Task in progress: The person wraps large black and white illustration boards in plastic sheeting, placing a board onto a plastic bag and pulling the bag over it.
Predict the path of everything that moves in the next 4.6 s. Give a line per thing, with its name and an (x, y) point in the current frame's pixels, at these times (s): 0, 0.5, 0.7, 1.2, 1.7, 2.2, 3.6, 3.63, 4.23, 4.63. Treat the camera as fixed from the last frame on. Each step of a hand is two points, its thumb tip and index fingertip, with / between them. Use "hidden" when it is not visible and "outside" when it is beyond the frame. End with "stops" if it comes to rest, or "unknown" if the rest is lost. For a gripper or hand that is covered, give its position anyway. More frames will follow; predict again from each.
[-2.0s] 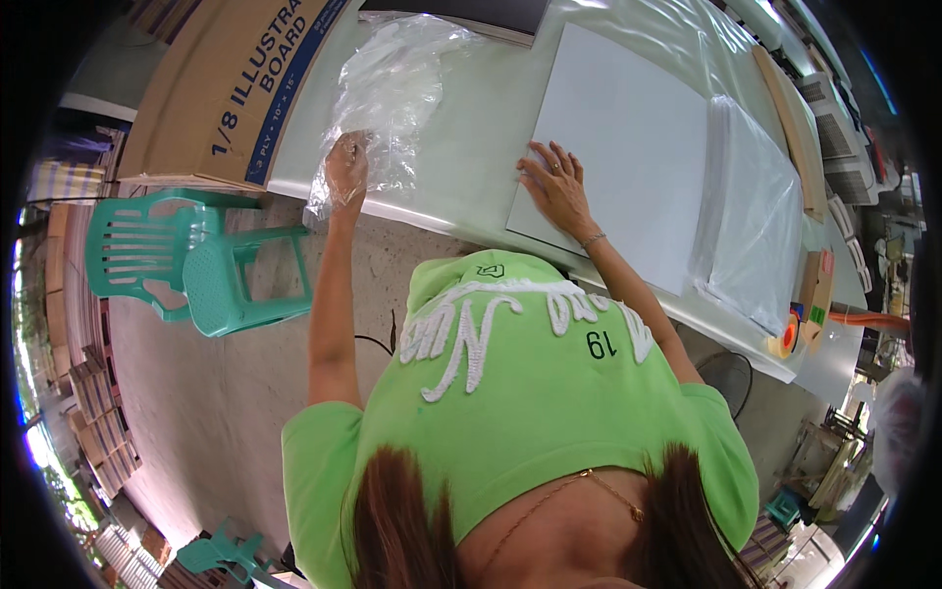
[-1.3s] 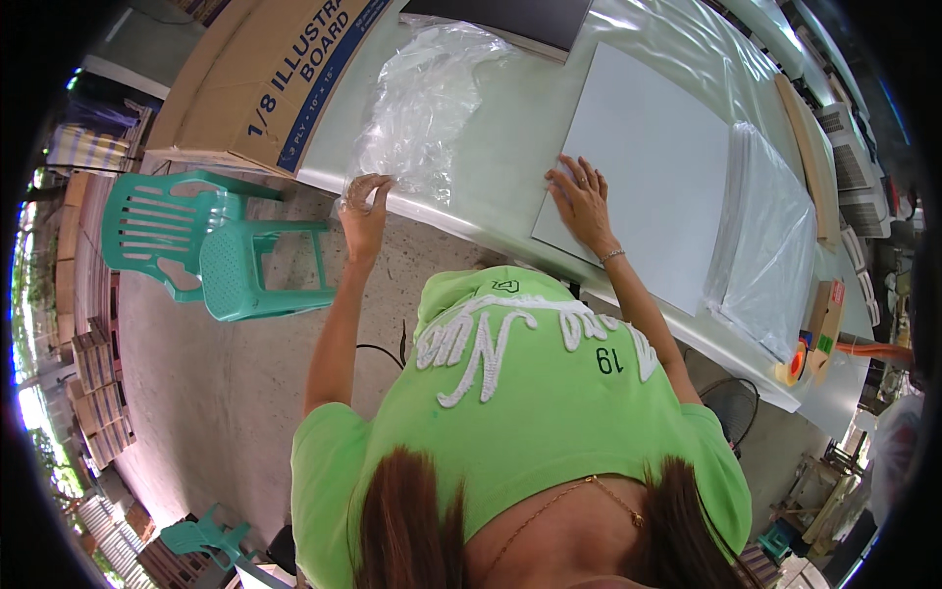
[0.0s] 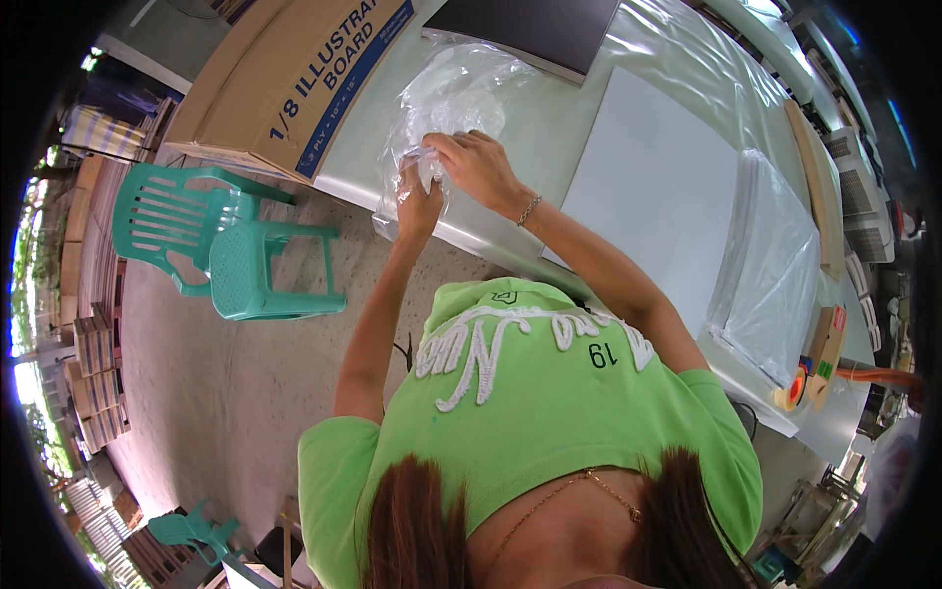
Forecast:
clear plastic bag: (442, 125) (459, 126) (456, 129) (453, 132) (458, 132) (462, 138) (549, 240) (565, 243) (631, 271) (694, 284)
left hand: (434, 178)/(419, 155) (451, 181)/(444, 165) (459, 183)/(454, 164) (466, 178)/(463, 163) (472, 157)/(466, 137) (470, 157)/(463, 132) (454, 138)/(444, 104) (453, 140)/(444, 108) (543, 140)/(589, 183) (645, 242)/(627, 249)
right hand: (439, 154)/(432, 145) (495, 151)/(503, 141) (492, 167)/(491, 155) (493, 173)/(488, 162) (506, 202)/(496, 192) (521, 217)/(509, 207) (650, 254)/(640, 244) (672, 250)/(661, 244) (763, 266)/(749, 260) (780, 283)/(767, 272)

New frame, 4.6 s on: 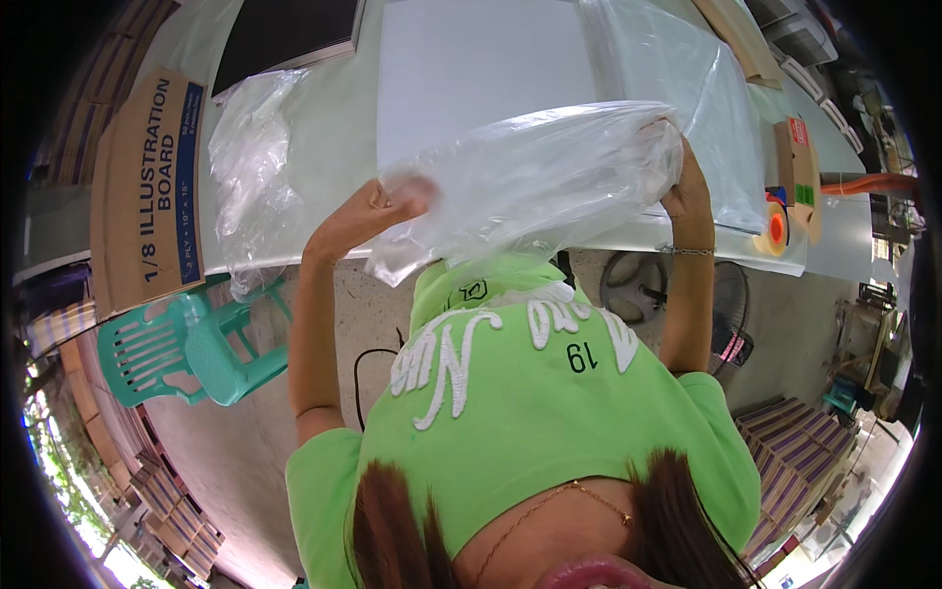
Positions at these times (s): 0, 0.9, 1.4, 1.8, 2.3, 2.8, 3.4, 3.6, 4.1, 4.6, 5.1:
clear plastic bag: (530, 184) (507, 171) (521, 151) (518, 147) (487, 74) (437, 107) (422, 96) (454, 171) (495, 103) (426, 149) (497, 122)
left hand: (414, 186)/(429, 192) (464, 70)/(466, 105) (480, 122)/(485, 132) (490, 114)/(488, 127) (513, 129)/(512, 122) (430, 121)/(437, 116) (493, 119)/(479, 96) (374, 69)/(407, 67) (296, 146)/(344, 124) (272, 154)/(313, 144) (331, 156)/(352, 133)
right hand: (669, 122)/(646, 116) (515, 85)/(529, 60) (534, 74)/(545, 52) (548, 86)/(534, 53) (526, 131)/(515, 112) (580, 84)/(578, 74) (542, 42)/(535, 50) (556, 117)/(544, 122) (612, 108)/(579, 106) (711, 103)/(660, 59) (669, 94)/(638, 69)

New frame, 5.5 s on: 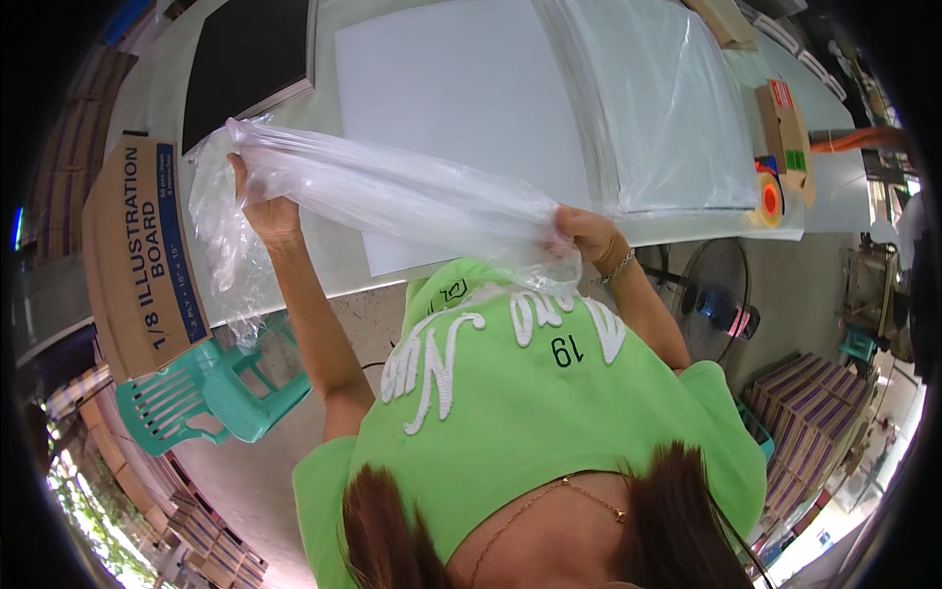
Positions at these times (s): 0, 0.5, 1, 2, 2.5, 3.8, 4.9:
clear plastic bag: (405, 194) (465, 228) (486, 279) (493, 264) (466, 52) outside (441, 150)
large black and white illustration board: (459, 118) (459, 118) (463, 157) (473, 151) (456, 64) outside (447, 169)
left hand: (230, 167)/(247, 143) (310, 258)/(315, 230) (376, 287)/(363, 254) (326, 283)/(330, 259) (85, 225)/(78, 188) (186, 91)/(207, 67) (284, 216)/(289, 194)
right hand: (563, 198)/(528, 218) (633, 223)/(611, 199) (606, 256)/(607, 217) (640, 234)/(624, 197) (757, 128)/(784, 117) outside (642, 182)/(634, 157)

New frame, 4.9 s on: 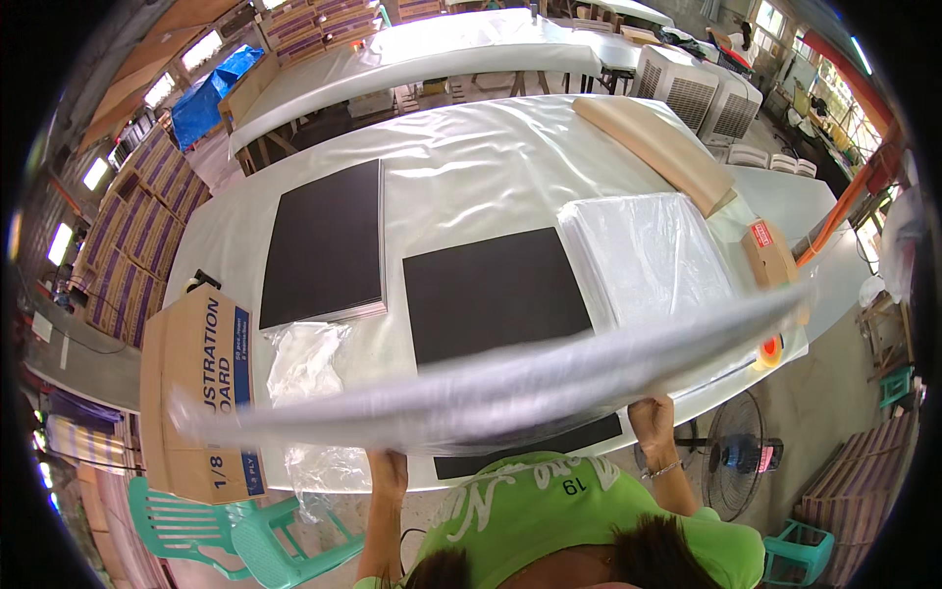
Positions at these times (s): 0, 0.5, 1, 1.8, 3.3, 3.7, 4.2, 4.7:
clear plastic bag: (500, 386) (525, 503) (532, 504) (480, 332) (667, 300) stops
large black and white illustration board: (500, 395) (525, 503) (532, 504) (485, 338) (668, 300) stops
left hand: (372, 424)/(373, 404) (392, 437)/(394, 427) (413, 437)/(407, 428) (413, 414)/(404, 399) (624, 400)/(607, 368) (640, 398)/(617, 370) (639, 391)/(617, 363) (638, 388)/(611, 359)
right hand: (653, 385)/(646, 365) (637, 398)/(631, 380) (614, 405)/(618, 387) (590, 394)/(586, 386) (732, 351)/(738, 341) (741, 342)/(745, 336) stops

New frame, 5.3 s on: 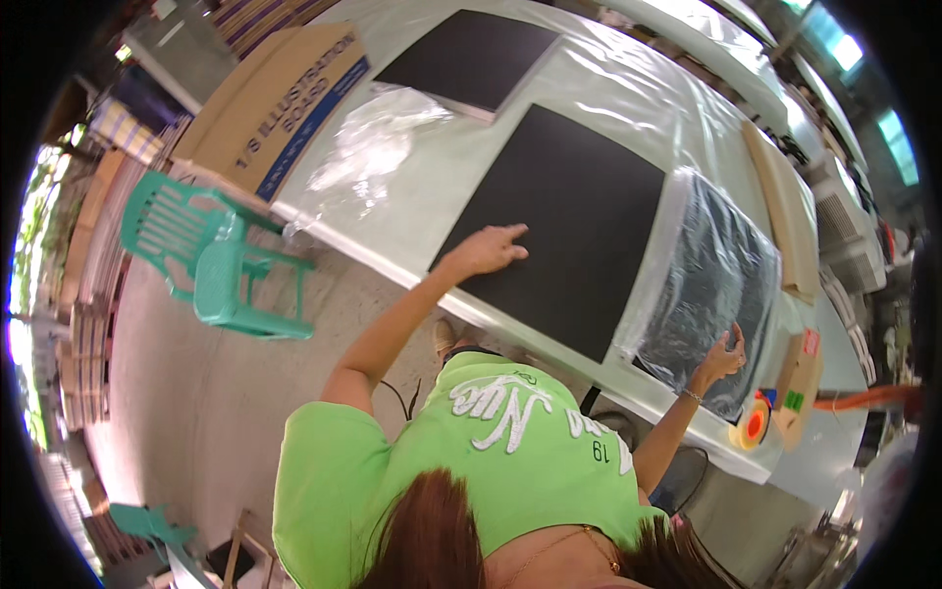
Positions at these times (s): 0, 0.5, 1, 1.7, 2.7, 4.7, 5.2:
clear plastic bag: hidden (359, 161) (379, 157) (353, 154) (309, 237) (353, 271) (341, 253)
white plastic stool: hidden hidden hidden hidden (473, 348) hidden (492, 338)
left hand: (526, 255)/(525, 229) (347, 230)/(348, 232) (391, 157)/(384, 157) (324, 192)/(332, 194) (272, 297)/(278, 293) (428, 247)/(423, 245) (436, 251)/(433, 249)
right hand: (726, 335)/(736, 328) (577, 239)/(572, 231) (454, 258)/(448, 254) (453, 258)/(446, 253) (444, 254)/(434, 248) (528, 334)/(524, 328) (539, 332)/(535, 322)

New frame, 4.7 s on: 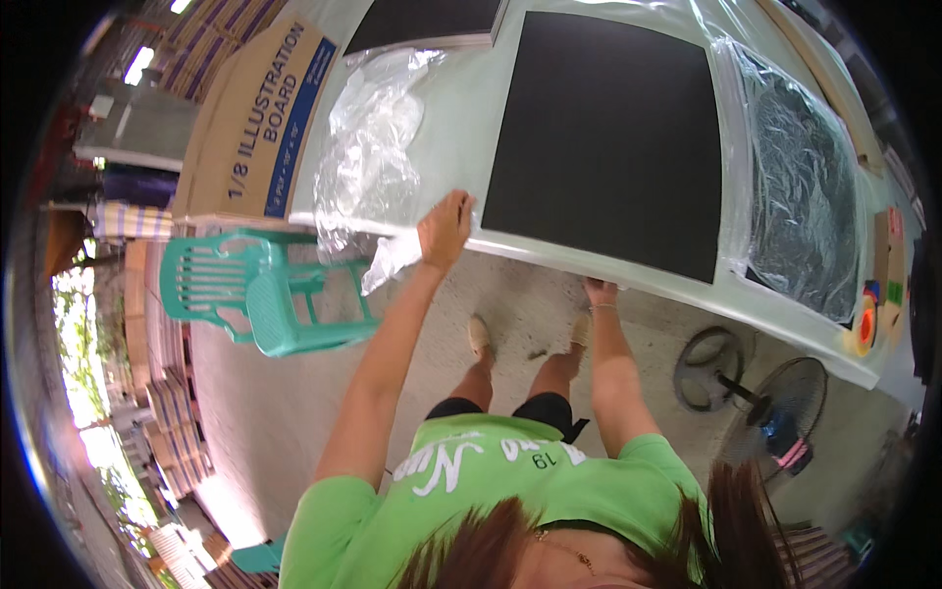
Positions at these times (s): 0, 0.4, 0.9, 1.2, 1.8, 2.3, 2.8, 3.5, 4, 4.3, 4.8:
clear plastic bag: (391, 256) (373, 242) (368, 243) (378, 242) (369, 236) (371, 237) (380, 256) (395, 265) (407, 250) (373, 236) (425, 163)
white plastic stool: hidden (575, 279) (561, 308) (551, 310) (544, 323) (546, 324) (527, 334) (547, 330) (570, 318) stops
left hand: (472, 200)/(467, 199) (483, 201)/(479, 200) (479, 195)/(475, 198) (476, 193)/(472, 193) (476, 187)/(473, 179) (481, 187)/(476, 183) (450, 178)/(439, 189) (448, 178)/(436, 182) (447, 179)/(442, 185) (416, 152)/(421, 146) (392, 60)/(439, 37)
right hand: (612, 265)/(607, 260) (624, 260)/(617, 250) (574, 334)/(562, 316) (551, 368)/(542, 353) (525, 380)/(514, 377) (545, 352)/(548, 349) (593, 314)/(587, 321) (593, 327)/(609, 319) (665, 283)/(644, 263) (595, 216)/(588, 199) (446, 148)/(458, 127)

